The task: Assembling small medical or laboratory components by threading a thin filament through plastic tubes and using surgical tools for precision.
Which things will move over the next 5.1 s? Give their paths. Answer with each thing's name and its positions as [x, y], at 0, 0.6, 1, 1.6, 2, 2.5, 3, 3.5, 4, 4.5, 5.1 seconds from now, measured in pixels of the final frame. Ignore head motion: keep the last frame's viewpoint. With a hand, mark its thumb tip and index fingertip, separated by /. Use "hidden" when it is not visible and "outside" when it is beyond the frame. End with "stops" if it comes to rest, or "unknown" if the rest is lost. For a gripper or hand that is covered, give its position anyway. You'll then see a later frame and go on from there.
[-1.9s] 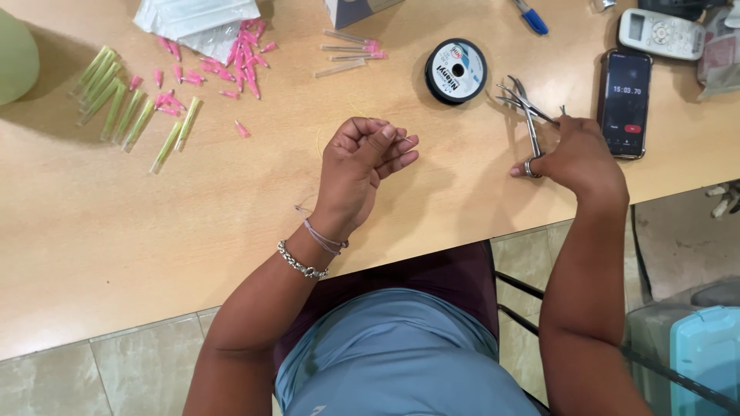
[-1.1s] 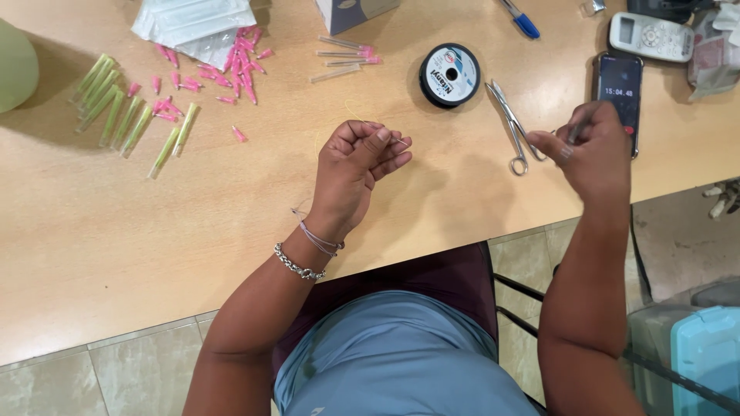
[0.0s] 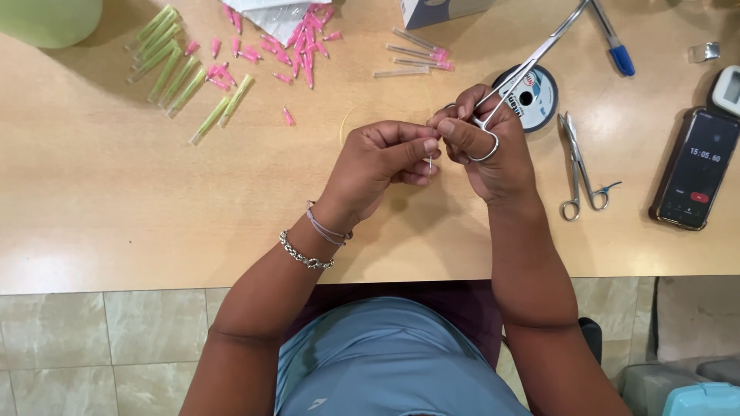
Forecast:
curved steel forceps: [528, 64] [525, 68] [529, 67] [533, 67] [537, 69] [524, 71] [519, 74] [478, 178] [452, 178] stops
thin yellow filament with needle tip: [432, 141] [441, 135] [442, 133] [444, 132] [443, 135] [437, 135] [439, 143] [438, 120] [453, 139] stops
left hand: [435, 142]/[435, 137] [440, 152]/[439, 148] [440, 152]/[439, 148] [440, 152]/[439, 149] [440, 155]/[440, 149] [437, 150]/[435, 147] [436, 158]/[436, 150] [431, 150]/[432, 141] [441, 164]/[443, 151] [438, 167]/[445, 150] [437, 166]/[448, 157]
right hand: [438, 123]/[464, 114] [440, 122]/[468, 115] [444, 119]/[472, 113] [447, 120]/[475, 114] [453, 118]/[475, 113] [433, 136]/[463, 120] [438, 138]/[466, 118] [470, 243]/[443, 221] [500, 259]/[420, 231] [490, 262]/[422, 231] [485, 260]/[424, 235]

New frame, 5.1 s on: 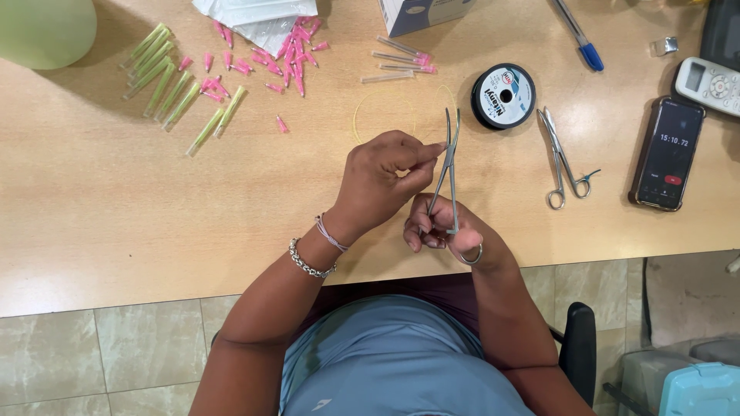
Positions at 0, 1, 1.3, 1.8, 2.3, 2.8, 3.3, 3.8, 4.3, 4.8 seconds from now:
curved steel forceps: [447, 173] [456, 179] [455, 185] [453, 196] [454, 185] [454, 184] [452, 183] [456, 186] stops
thin yellow filament with needle tip: [449, 138] [451, 152] [453, 157] [443, 136] [456, 150] [453, 157] [450, 157] [454, 159] [453, 159] [445, 156]
left hand: [430, 161]/[440, 152] [443, 165]/[446, 151] [443, 166]/[448, 156] [441, 155]/[442, 145] [447, 169]/[451, 153] [442, 171]/[448, 156] [438, 167]/[446, 154] [440, 171]/[451, 156] [439, 171]/[450, 156] [437, 165]/[445, 150]
right hand: [481, 246]/[422, 229] [458, 233]/[441, 239] [461, 234]/[436, 240] [482, 260]/[419, 242] [498, 249]/[422, 237] [487, 246]/[427, 238] [473, 242]/[439, 244] [488, 244]/[442, 246] [477, 245]/[445, 248] [498, 237]/[428, 239]

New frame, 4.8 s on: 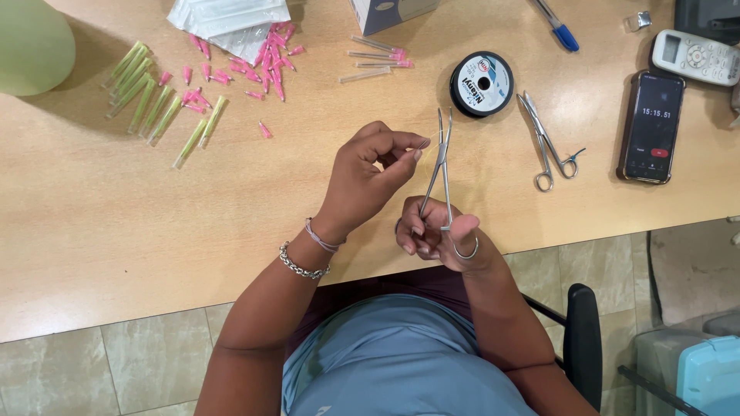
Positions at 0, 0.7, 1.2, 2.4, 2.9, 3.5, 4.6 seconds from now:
curved steel forceps: [441, 174] [435, 173] [435, 171] [443, 201] stops
thin yellow filament with needle tip: [423, 146] [443, 132] [440, 131] [419, 122] [434, 164] [434, 160] [431, 153]
left hand: [417, 155]/[423, 140] [419, 157]/[426, 143] [413, 154]/[425, 142] [405, 145]/[410, 129] [423, 172]/[432, 161] [419, 173]/[430, 163] [421, 168]/[433, 155]
right hand: [482, 221]/[416, 230] [481, 223]/[413, 232] [459, 222]/[428, 234] [441, 269]/[432, 252] [431, 268]/[448, 253] [427, 252]/[449, 253] [424, 255]/[441, 246]

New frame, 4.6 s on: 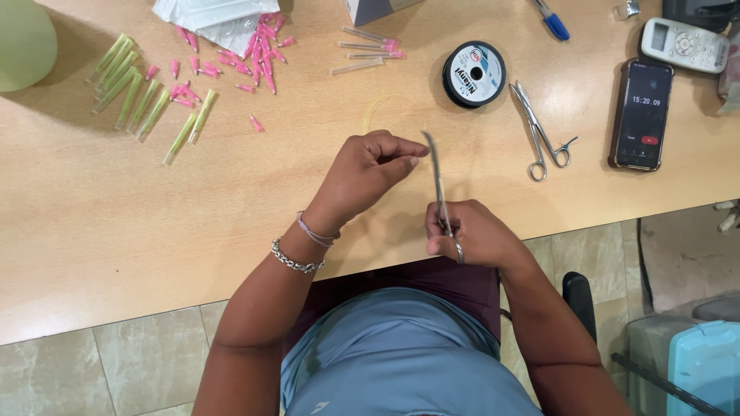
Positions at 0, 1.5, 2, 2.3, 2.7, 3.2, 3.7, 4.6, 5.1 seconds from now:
curved steel forceps: [441, 193] [521, 162] stops
thin yellow filament with needle tip: [424, 143] [394, 110] [396, 112] [395, 112] [386, 104] [402, 116] [392, 110] [401, 126] [395, 104]
left hand: [415, 159]/[426, 146] [389, 123]/[390, 117] [389, 122]/[394, 122] [391, 134]/[397, 125] [366, 118]/[369, 90] [392, 138]/[401, 110] [380, 125]/[386, 96] [392, 144]/[404, 115] [385, 121]/[395, 104]
right hand: [420, 247]/[436, 238] [398, 106]/[402, 105] [398, 95]/[410, 98] [400, 100]/[405, 105] [386, 112]/[391, 112] [409, 94]/[406, 93] [404, 103]/[401, 107] [416, 86]/[407, 88] [409, 95]/[402, 98]

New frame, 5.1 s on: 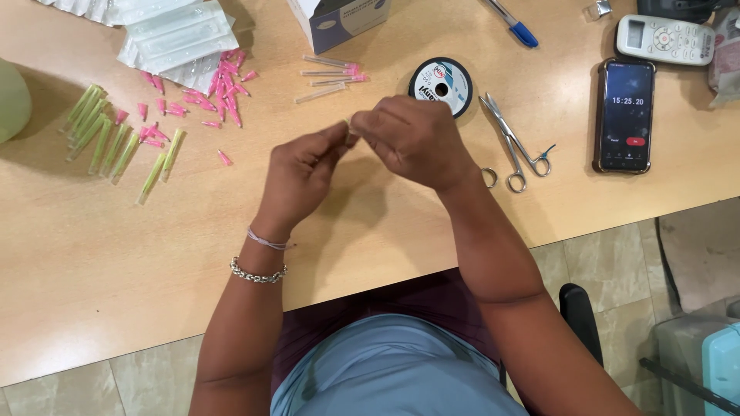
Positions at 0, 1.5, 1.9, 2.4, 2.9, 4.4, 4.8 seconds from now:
thin yellow filament with needle tip: [350, 129] [352, 123] [348, 168] [350, 155] [343, 130] [329, 141] [321, 146]
left hand: [346, 146]/[353, 129] [335, 138]/[346, 119] [349, 182]/[356, 167] [355, 168]/[353, 147] [343, 139]/[335, 121] [326, 139]/[331, 133] [330, 142]/[333, 140]
right hand: [358, 122]/[353, 124] [365, 112]/[367, 121] [348, 159]/[350, 161] [345, 150]/[357, 144] [350, 128]/[350, 123] [333, 148]/[327, 140] [334, 158]/[317, 133]

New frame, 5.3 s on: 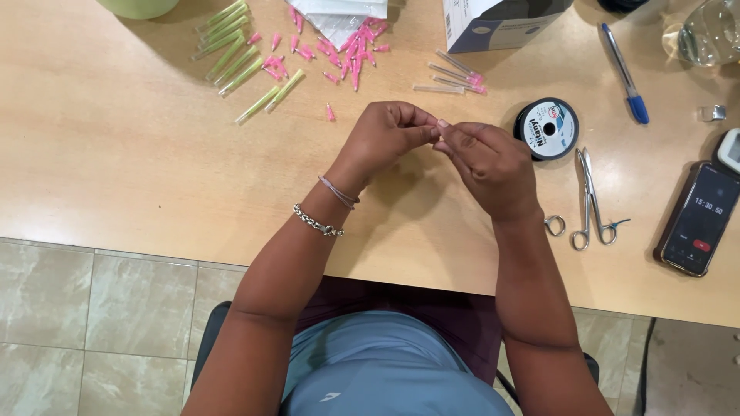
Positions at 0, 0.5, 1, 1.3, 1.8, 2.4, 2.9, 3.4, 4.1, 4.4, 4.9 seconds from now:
thin yellow filament with needle tip: [439, 133] [445, 132] [443, 148] [468, 131] [515, 110] [483, 117] [483, 118] [479, 119] [465, 135] stops
clear plastic tube: [438, 89] [438, 89] [438, 89] [438, 89] [449, 106] [462, 113] [462, 114] [463, 120] [454, 135] stops
left hand: [438, 132]/[441, 128] [443, 136]/[443, 130] [439, 144]/[436, 145] [454, 131]/[447, 126] [436, 105]/[437, 103] [444, 115]/[454, 127] [445, 118]/[465, 121] [448, 123]/[475, 111] [457, 136]/[458, 134] [455, 141]/[457, 138] [456, 139]/[459, 131]
right hand: [437, 136]/[440, 133] [450, 128]/[449, 128] [454, 142]/[451, 144] [480, 130]/[477, 129] [527, 108]/[525, 109] [500, 114]/[498, 116] [496, 114]/[495, 117] [492, 115]/[491, 118] [479, 128]/[478, 133] stops

